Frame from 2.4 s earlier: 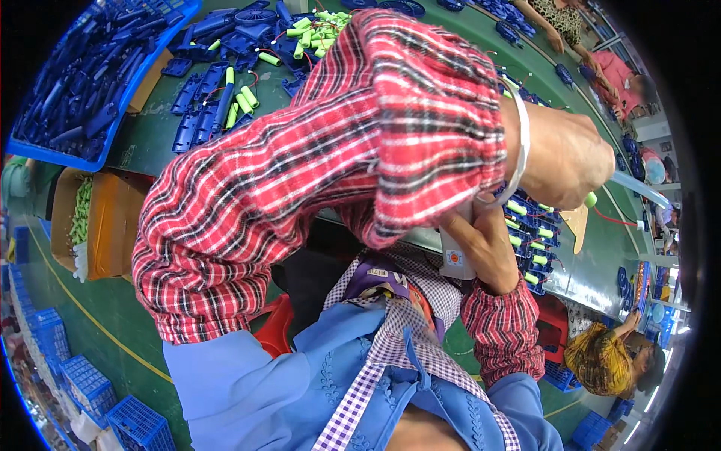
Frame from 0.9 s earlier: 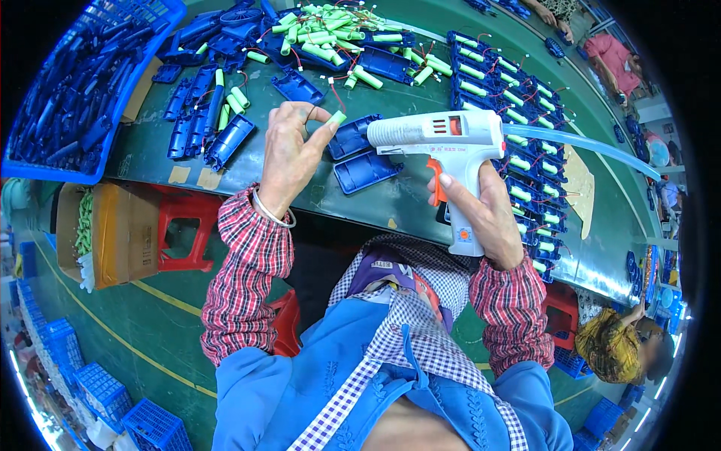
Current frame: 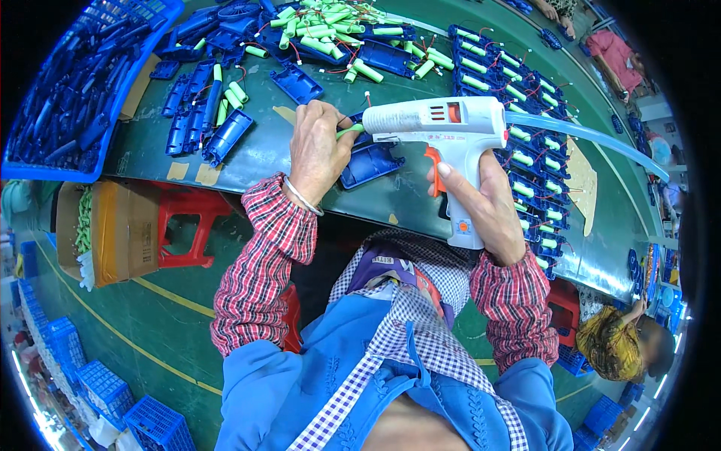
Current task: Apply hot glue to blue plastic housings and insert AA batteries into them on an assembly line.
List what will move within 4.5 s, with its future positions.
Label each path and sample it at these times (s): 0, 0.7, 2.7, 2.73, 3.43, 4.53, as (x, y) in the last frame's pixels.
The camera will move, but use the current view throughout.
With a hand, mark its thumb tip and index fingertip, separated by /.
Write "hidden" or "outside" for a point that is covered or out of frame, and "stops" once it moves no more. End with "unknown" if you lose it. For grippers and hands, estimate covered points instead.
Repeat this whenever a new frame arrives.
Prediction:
white hot glue gun: (453, 140) (467, 153) (474, 186) (475, 186) (467, 177) (489, 199)
left hand: (352, 134)/(345, 124) (333, 95)/(329, 84) (354, 159)/(346, 149) (357, 160)/(349, 151) (354, 168)/(349, 159) (346, 147)/(341, 140)
right hand: (444, 166)/(443, 152) (461, 182)/(457, 162) (470, 218)/(465, 202) (472, 219)/(467, 202) (460, 209)/(458, 192) (482, 232)/(478, 202)

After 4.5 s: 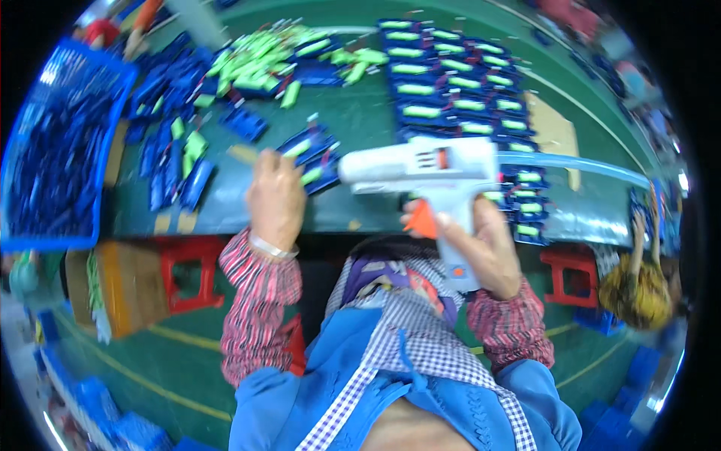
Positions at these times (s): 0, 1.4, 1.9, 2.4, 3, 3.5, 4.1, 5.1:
white hot glue gun: (439, 180) (581, 227) (560, 207) (499, 183) (487, 179) (470, 192) (457, 182) (439, 181)
blue plastic housing: (197, 184) (197, 184) (197, 184) (199, 173) (226, 155) (240, 153) (258, 151) (266, 146)
blue plastic housing: (243, 123) (243, 123) (243, 123) (243, 123) (243, 123) (249, 118) (282, 165) (282, 165)
left hand: (300, 169)/(293, 164) (497, 85)/(490, 79) (328, 54)/(323, 47) (212, 168)/(200, 164) (237, 161)/(235, 147) (253, 124)/(234, 126) (266, 161)/(265, 143) (222, 131)/(215, 135)
right hand: (438, 216)/(431, 187) (575, 247)/(574, 225) (555, 230)/(554, 206) (501, 220)/(494, 186) (491, 222)/(486, 185) (466, 231)/(460, 192) (458, 223)/(453, 187) (445, 227)/(443, 187)

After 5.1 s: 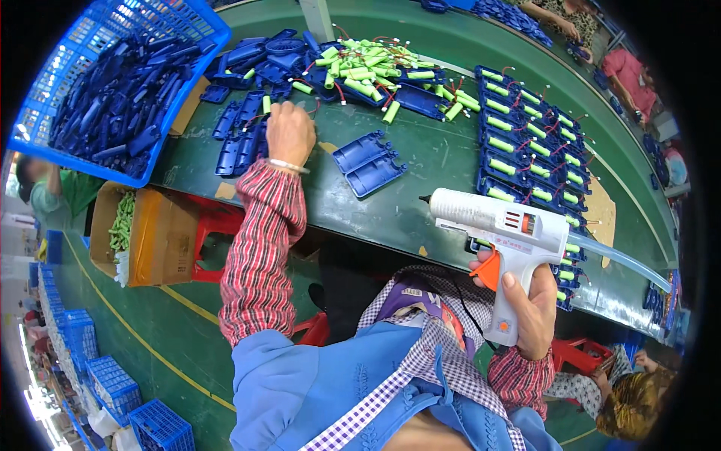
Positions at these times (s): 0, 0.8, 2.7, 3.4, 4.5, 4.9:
white hot glue gun: (509, 235) (421, 162) (445, 155) (444, 188) (463, 185) (470, 194)
green wired battery: hidden (315, 158) (360, 153) stops
green wired battery: (273, 142) (273, 142) (273, 142) (267, 97) (295, 186) (354, 156)
left hand: (310, 122)/(302, 122) (314, 165)/(307, 158) (356, 157)/(349, 148) (276, 105)/(277, 106) (295, 189)/(284, 187) (344, 167)/(336, 164)
right hand: (506, 274)/(509, 240) (412, 193)/(417, 168) (436, 188)/(443, 164) (440, 221)/(441, 195) (456, 216)/(460, 196) (467, 224)/(466, 201)

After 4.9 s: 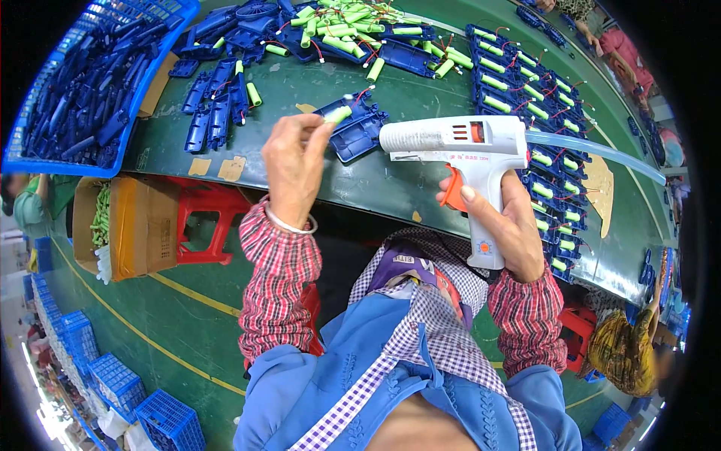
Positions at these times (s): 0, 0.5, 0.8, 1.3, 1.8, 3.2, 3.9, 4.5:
white hot glue gun: (469, 154) (468, 157) (455, 135) (462, 147) (474, 144) (488, 194) (505, 119) (480, 92)
green wired battery: (336, 116) (360, 136) stops
left hand: (326, 129)/(316, 126) (355, 138)/(345, 133) (353, 141)/(347, 136) (356, 139)/(347, 132) (265, 111)/(259, 108) (431, 313)/(432, 254) (498, 211)/(474, 177) (484, 168)/(461, 149)
right hand: (467, 188)/(464, 162) (464, 190)/(461, 163) (449, 170)/(451, 146) (458, 185)/(460, 162) (473, 182)/(468, 151) (487, 230)/(460, 200) (455, 270)/(461, 273) (428, 267)/(433, 269)

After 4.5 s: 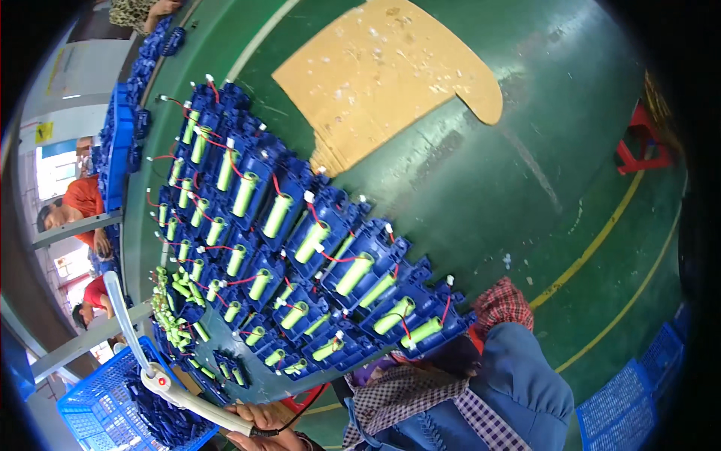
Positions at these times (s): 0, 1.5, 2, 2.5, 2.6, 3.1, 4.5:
white hot glue gun: (191, 403) (258, 397) (251, 395) (256, 403) (260, 405) (316, 421) (288, 396)
left hand: (224, 432)/(227, 404) (347, 437)/(325, 408) (245, 382)/(237, 384) (230, 368)/(225, 368) (236, 365)/(232, 365) (234, 362)/(233, 360) (212, 363)/(200, 369)
right hand: (448, 253)/(456, 247) (287, 436)/(265, 394) (283, 428)/(266, 367) (291, 438)/(277, 377) (293, 439)/(280, 379) outside/(318, 399) (320, 430)/(307, 372)

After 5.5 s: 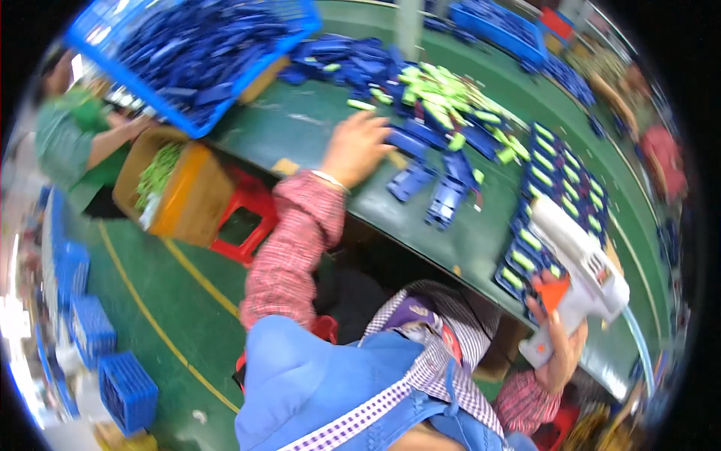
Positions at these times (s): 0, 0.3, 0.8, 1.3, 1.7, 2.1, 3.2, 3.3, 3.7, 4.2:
white hot glue gun: (580, 274) (575, 280) (616, 340) (572, 300) (563, 290) (557, 282) (555, 288) (555, 289) (559, 290) hidden
blue plastic housing: (406, 142) (395, 137) (395, 143) (388, 159) (383, 155) (392, 151) (392, 151) (392, 151) hidden hidden
blue plastic housing: (411, 180) (418, 176) (418, 176) (418, 176) (418, 176) (430, 179) (458, 185) (453, 184) (487, 206) (487, 206)
blue plastic housing: (446, 203) (445, 201) (445, 201) (445, 201) (445, 201) (445, 201) (460, 213) (473, 229) stops
blue plastic housing: (460, 169) (459, 170) (459, 170) (459, 170) (459, 170) (459, 170) (459, 170) (459, 170) (459, 170) (478, 166)
left hand: (388, 149)/(388, 132) (377, 157)/(374, 146) (398, 159)/(388, 140) (381, 172)/(378, 164) (363, 166)/(377, 162) (414, 180)/(416, 158) (423, 196)/(419, 171) (418, 188)/(412, 159) (431, 184)/(440, 171) (458, 187)/(458, 181)
right hand: (556, 314)/(564, 275) (550, 320)/(559, 282) (601, 344)/(611, 310) (555, 332)/(558, 297) (543, 328)/(546, 293) (539, 321)/(539, 287) unknown

